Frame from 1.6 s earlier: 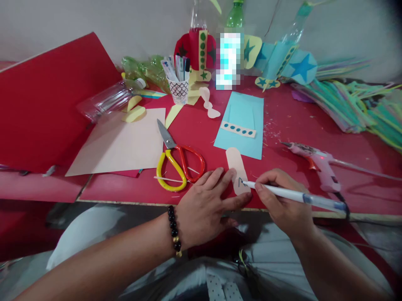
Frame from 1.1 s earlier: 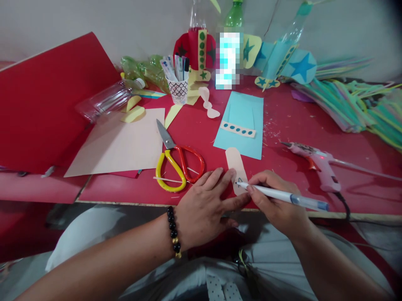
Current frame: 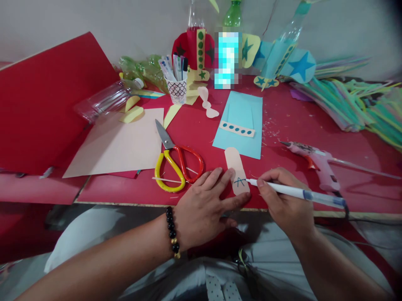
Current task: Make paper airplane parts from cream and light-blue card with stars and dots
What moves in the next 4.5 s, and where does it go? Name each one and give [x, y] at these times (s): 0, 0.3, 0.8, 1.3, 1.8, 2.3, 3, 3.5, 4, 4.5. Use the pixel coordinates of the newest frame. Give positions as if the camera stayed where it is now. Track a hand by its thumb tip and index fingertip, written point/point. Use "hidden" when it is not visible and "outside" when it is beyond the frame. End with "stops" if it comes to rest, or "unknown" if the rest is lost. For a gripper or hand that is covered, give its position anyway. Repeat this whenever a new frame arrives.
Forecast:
white marker pen with blue end: [295, 192] [293, 193] [290, 197] [287, 194] [285, 194] [295, 195] [295, 195] [287, 191] stops
right hand: [260, 180]/[260, 184] [258, 181]/[259, 185] [254, 187]/[256, 192] [252, 187]/[253, 188] [251, 186]/[252, 189] [258, 186]/[261, 192] [258, 185]/[260, 190] [254, 182]/[253, 184] stops

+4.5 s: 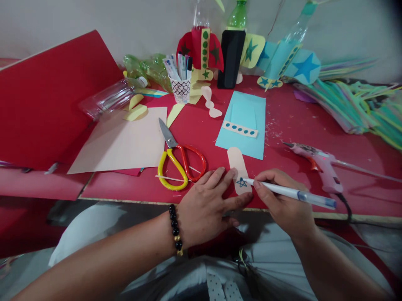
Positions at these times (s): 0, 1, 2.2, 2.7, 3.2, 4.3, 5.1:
white marker pen with blue end: [290, 192] [288, 194] [294, 196] [293, 196] [305, 194] [297, 192] [296, 192]
right hand: [257, 183]/[256, 185] [254, 186]/[255, 188] [257, 187]/[257, 190] [257, 187]/[258, 191] [266, 184]/[266, 189] [260, 182]/[260, 185] [259, 184]/[258, 186]

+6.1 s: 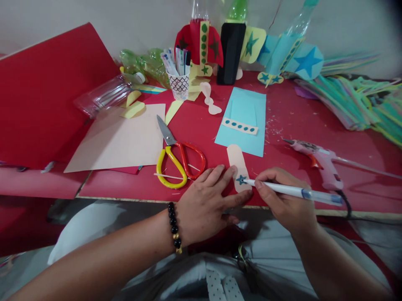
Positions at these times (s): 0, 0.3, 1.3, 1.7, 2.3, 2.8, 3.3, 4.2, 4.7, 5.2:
white marker pen with blue end: [293, 191] [295, 191] [292, 191] [291, 191] [295, 191] [313, 190] [310, 184] [316, 184] [322, 181] [306, 173]
rounded cream card strip: [238, 168] [238, 168] [238, 168] [238, 168] [238, 168] [238, 168] [238, 168] [245, 167] [254, 184] [259, 180]
right hand: [258, 183]/[258, 185] [258, 182]/[258, 186] [258, 182]/[257, 185] [257, 182]/[257, 186] [258, 182]/[259, 185] [286, 170]/[278, 164] [291, 167]/[282, 158] [298, 169]/[290, 159] [299, 170]/[296, 156] [270, 172]/[280, 152]

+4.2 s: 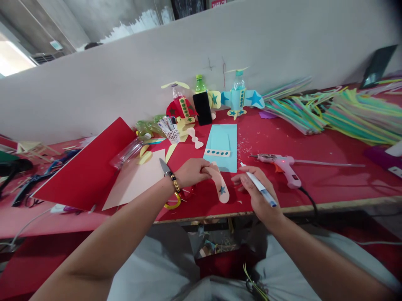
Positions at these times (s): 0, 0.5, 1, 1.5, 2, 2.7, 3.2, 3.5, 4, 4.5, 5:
white marker pen with blue end: [259, 186] [256, 182] [249, 179] [244, 185] [240, 186] [241, 187] [254, 187] [254, 189] [247, 201] [242, 204] [239, 207]
rounded cream card strip: [220, 183] [218, 193] [222, 190] [219, 186] [204, 177] [204, 177] [204, 177] [204, 177] [204, 177] [204, 177] hidden
left hand: [210, 175]/[206, 176] [211, 183]/[220, 189] [208, 181]/[210, 191] [208, 174]/[210, 181] [224, 218]/[229, 208] [228, 220]/[229, 195] [224, 222]/[228, 198] [220, 224]/[225, 204] [217, 228]/[223, 206] stops
right hand: [244, 177]/[242, 171] [239, 177]/[240, 169] [227, 183]/[232, 168] [229, 188]/[232, 175] [230, 191]/[230, 176] [224, 190]/[231, 176] [237, 183]/[231, 182] [234, 187]/[233, 189] [230, 198]/[226, 189] [229, 198]/[222, 187] [228, 202]/[220, 189]

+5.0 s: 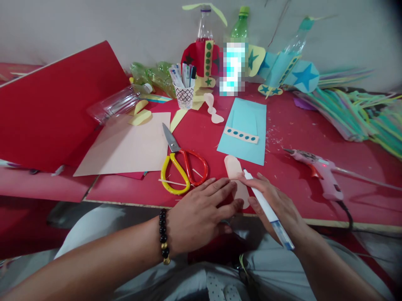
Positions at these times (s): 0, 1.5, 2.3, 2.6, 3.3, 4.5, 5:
white marker pen with blue end: [269, 210] [295, 201] [287, 202] [288, 203] [290, 201] [291, 199] [295, 198]
right hand: [251, 199]/[243, 182] [260, 193]/[260, 192] [253, 195]/[254, 196] [255, 197]/[255, 199] [256, 192]/[256, 194] [256, 192]/[256, 194] [260, 190]/[261, 192]

